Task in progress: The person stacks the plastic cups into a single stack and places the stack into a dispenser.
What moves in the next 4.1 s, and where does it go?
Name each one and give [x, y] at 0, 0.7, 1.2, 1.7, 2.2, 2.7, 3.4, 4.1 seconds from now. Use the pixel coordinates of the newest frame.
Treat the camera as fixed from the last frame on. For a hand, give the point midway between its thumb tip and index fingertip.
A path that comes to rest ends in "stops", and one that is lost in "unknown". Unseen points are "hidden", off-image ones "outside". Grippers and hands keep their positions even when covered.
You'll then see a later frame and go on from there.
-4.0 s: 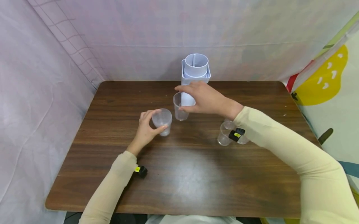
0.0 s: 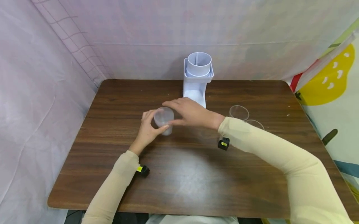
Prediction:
stack of clear plastic cups: [165, 121] [165, 120] [166, 120] [175, 120] [186, 119] [187, 120] [187, 119] hidden
clear plastic cup: [230, 138] [230, 138] [230, 138] [233, 134] [234, 134] [231, 132] [216, 125] hidden
left hand: [172, 118] [172, 119] [174, 119] [182, 118] [192, 118] stops
right hand: [171, 114] [216, 123] [232, 130] [234, 129] [233, 130] [231, 127] [217, 121] unknown

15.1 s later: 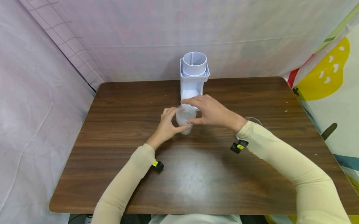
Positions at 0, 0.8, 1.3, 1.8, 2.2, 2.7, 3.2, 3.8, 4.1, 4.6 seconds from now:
clear plastic cup: [248, 127] [248, 127] [248, 127] [248, 127] [248, 127] [249, 128] [241, 128] [227, 124] [220, 123] [212, 122]
right hand: [190, 113] [194, 113] [212, 114] [237, 117] [250, 123] [250, 123] [244, 122] [229, 119] [223, 118] [214, 117]

